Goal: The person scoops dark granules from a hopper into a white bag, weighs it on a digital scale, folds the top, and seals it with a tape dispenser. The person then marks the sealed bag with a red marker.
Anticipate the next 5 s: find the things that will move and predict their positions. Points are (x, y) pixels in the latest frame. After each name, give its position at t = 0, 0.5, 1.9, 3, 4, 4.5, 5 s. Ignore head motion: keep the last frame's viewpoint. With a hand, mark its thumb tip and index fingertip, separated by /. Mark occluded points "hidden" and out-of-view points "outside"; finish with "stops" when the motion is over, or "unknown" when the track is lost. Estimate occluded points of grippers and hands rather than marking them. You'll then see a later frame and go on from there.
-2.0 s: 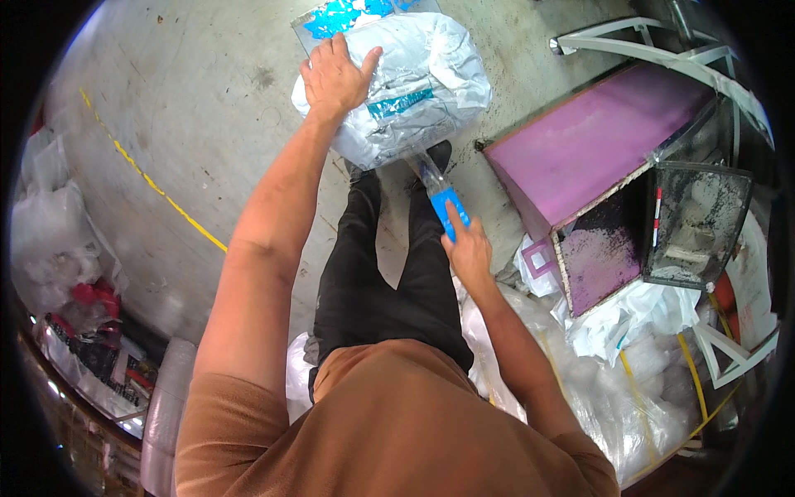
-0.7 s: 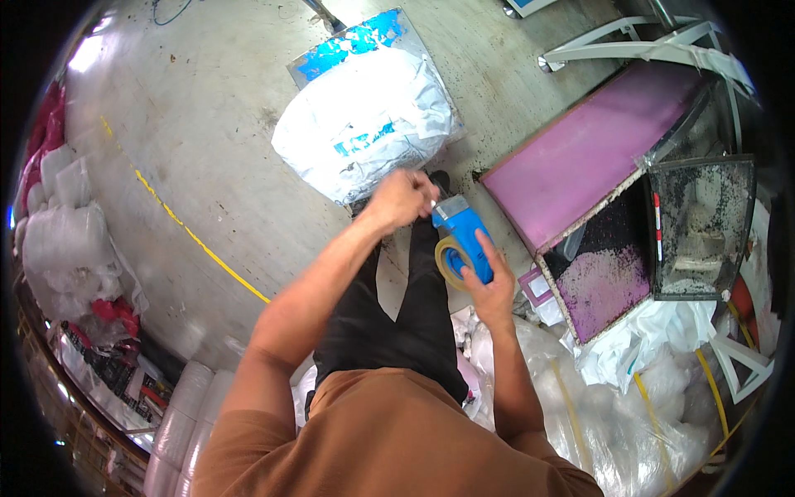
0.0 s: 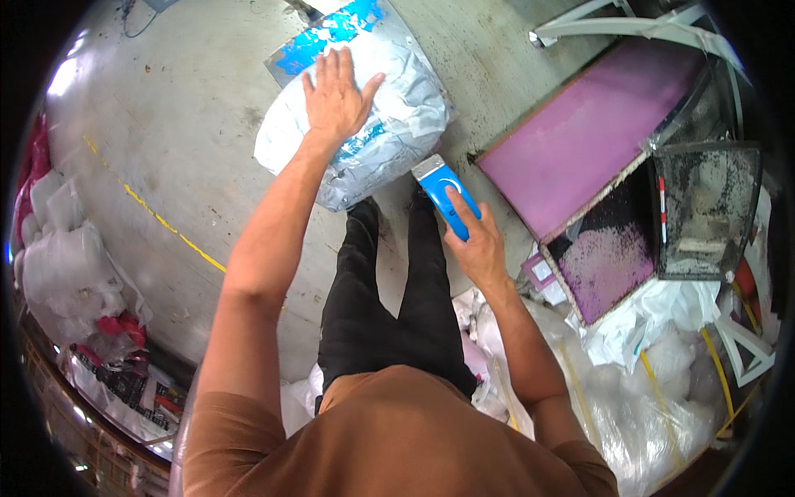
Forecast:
white plastic bag of granules: (355, 122) (355, 122) (356, 118) (350, 123) (325, 115) (350, 113) (353, 114)
blue tape dispenser: (447, 196) (431, 172) (527, 277) (527, 277) (464, 186) (453, 223) (529, 289)
left hand: (380, 78)/(341, 47) (367, 70)/(328, 46) (357, 67)/(324, 45) (365, 68)/(330, 44) (260, 73)/(243, 52) (316, 56)/(297, 41) (345, 60)/(314, 41)
right hand: (454, 231)/(455, 190) (438, 192)/(435, 167) (506, 276)/(482, 266) (384, 179)/(338, 162) (447, 184)/(463, 189) (442, 233)/(451, 236) (516, 299)/(526, 299)

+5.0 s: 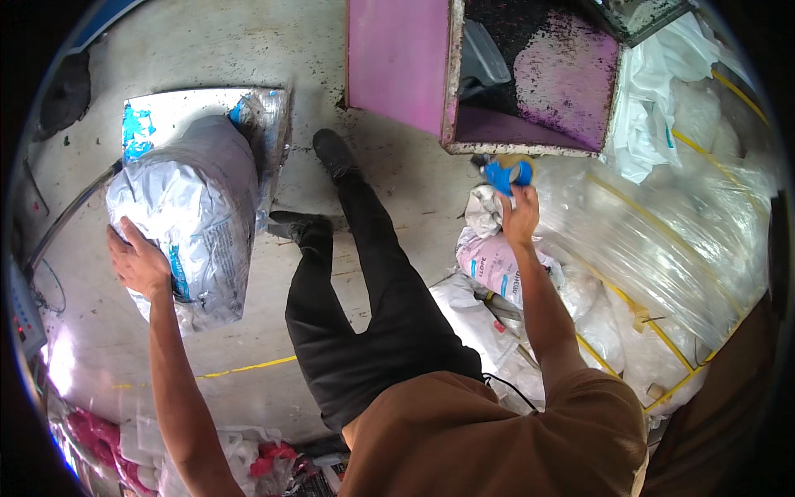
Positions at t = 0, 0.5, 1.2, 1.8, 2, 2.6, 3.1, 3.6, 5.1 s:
white plastic bag of granules: (186, 224) (184, 225) (198, 224) (219, 196) (227, 196) (264, 193) (216, 202) (191, 204) (191, 204)
blue tape dispenser: (506, 174) (495, 159) stops
left hand: (125, 220)/(107, 226) (126, 218)/(107, 226) (136, 204)/(116, 214) (211, 295)/(243, 274) (226, 307)/(251, 254) (245, 279)/(260, 241) (138, 229)/(136, 219) (305, 386)/(302, 394) (314, 389)/(298, 393)
right hand: (502, 195)/(511, 186) (492, 176)/(508, 160) (152, 167)/(163, 116) (123, 213)/(153, 169) (135, 189)/(168, 154) (268, 120)/(291, 127) (258, 268)/(259, 262) (386, 217)/(409, 218) (573, 37)/(575, 27)

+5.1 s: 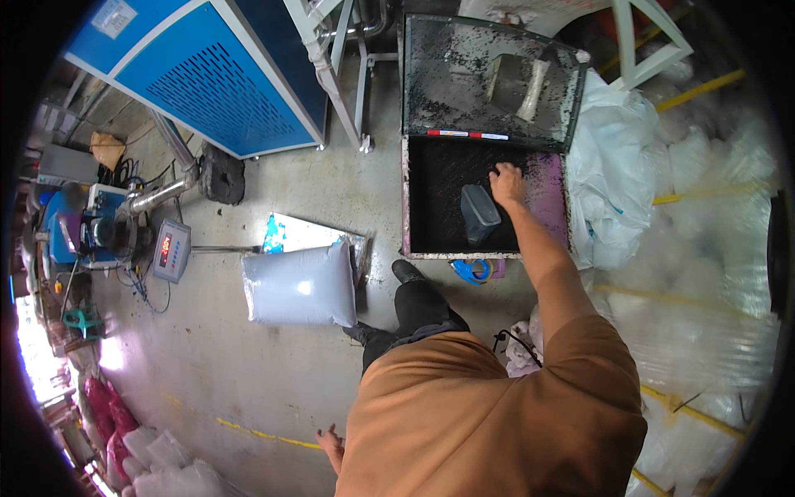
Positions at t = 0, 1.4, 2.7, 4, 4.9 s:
red marker with white barrel: (489, 135) (377, 231) (218, 382) (279, 277) (280, 274)
red marker cap: (476, 134) (369, 226) (229, 395) (230, 411) (236, 420)
left hand: (329, 425)/(318, 428) (311, 391)/(292, 381) (221, 403)/(231, 401) (228, 408)/(235, 417) (234, 419)/(241, 427)
right hand: (492, 174)/(497, 165) (384, 236)/(381, 230) (212, 384)/(220, 387) (271, 278)/(275, 276) (273, 275)/(275, 274)

